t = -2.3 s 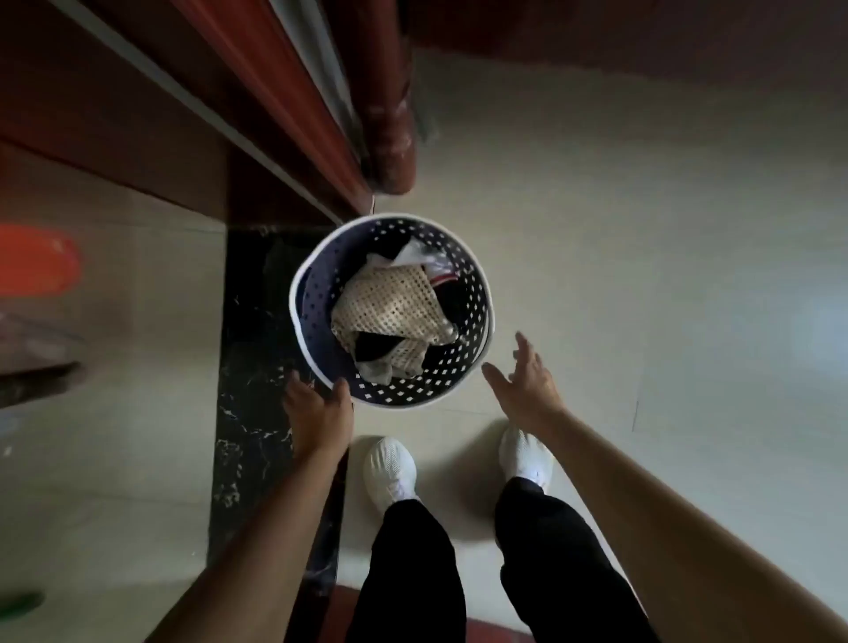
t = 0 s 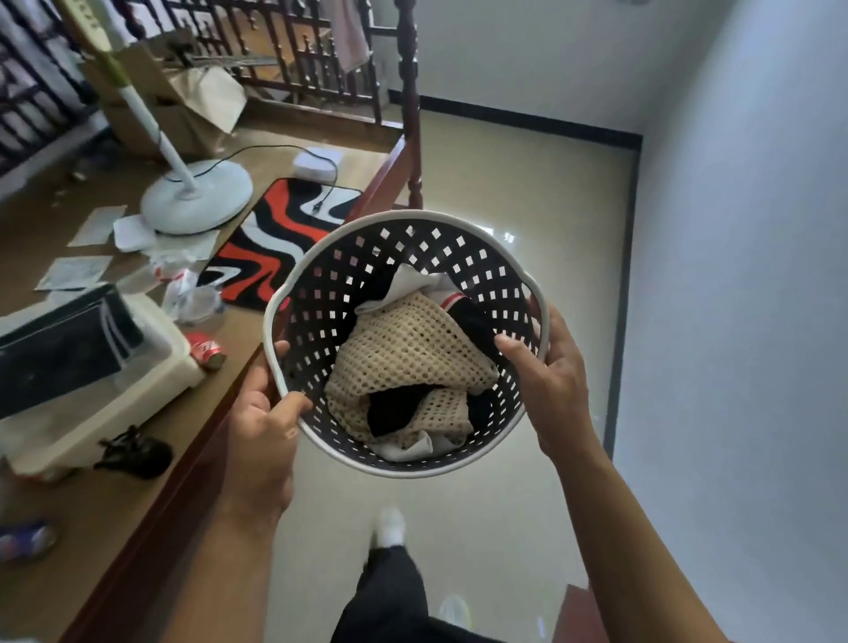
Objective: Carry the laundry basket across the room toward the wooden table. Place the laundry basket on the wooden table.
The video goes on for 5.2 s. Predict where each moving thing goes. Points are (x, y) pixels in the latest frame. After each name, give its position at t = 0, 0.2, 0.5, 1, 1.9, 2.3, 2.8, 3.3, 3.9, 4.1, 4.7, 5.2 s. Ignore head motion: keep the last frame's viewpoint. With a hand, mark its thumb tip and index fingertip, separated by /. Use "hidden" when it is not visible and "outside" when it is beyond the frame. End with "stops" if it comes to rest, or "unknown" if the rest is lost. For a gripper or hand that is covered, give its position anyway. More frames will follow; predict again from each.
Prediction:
perforated gray laundry basket with clothes: (405, 343) (447, 248) (539, 135) (590, 34) outside outside outside outside outside outside outside outside
left hand: (306, 402)/(298, 345) (368, 285)/(368, 238) (463, 147)/(473, 110) (534, 50)/(544, 14) outside outside outside outside outside outside outside outside
right hand: (503, 337)/(520, 293) (523, 250)/(531, 220) (605, 163)/(618, 128) (640, 57)/(653, 25) outside outside outside outside outside outside outside outside

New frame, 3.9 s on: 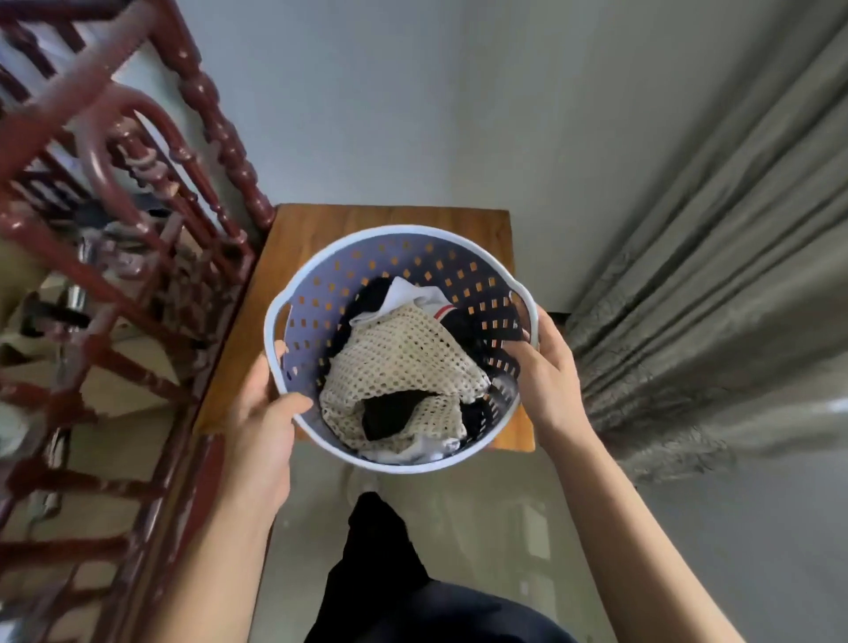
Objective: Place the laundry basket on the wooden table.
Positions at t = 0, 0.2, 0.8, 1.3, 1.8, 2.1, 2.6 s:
perforated gray laundry basket with clothes: (401, 349) (364, 274) (336, 238) (328, 227) (311, 202) (296, 180) (286, 169)
left hand: (305, 401)/(290, 344) (282, 320)/(278, 276) (279, 281)/(280, 246) (301, 281)/(259, 260) (255, 247)/(231, 222) (246, 217)/(221, 203) (279, 224)/(276, 224)
right hand: (505, 351)/(497, 298) (447, 282)/(440, 231) (404, 245)/(396, 221) (377, 239)/(402, 221) (331, 241)/(382, 200) (318, 210)/(366, 177) (312, 194)/(358, 168)

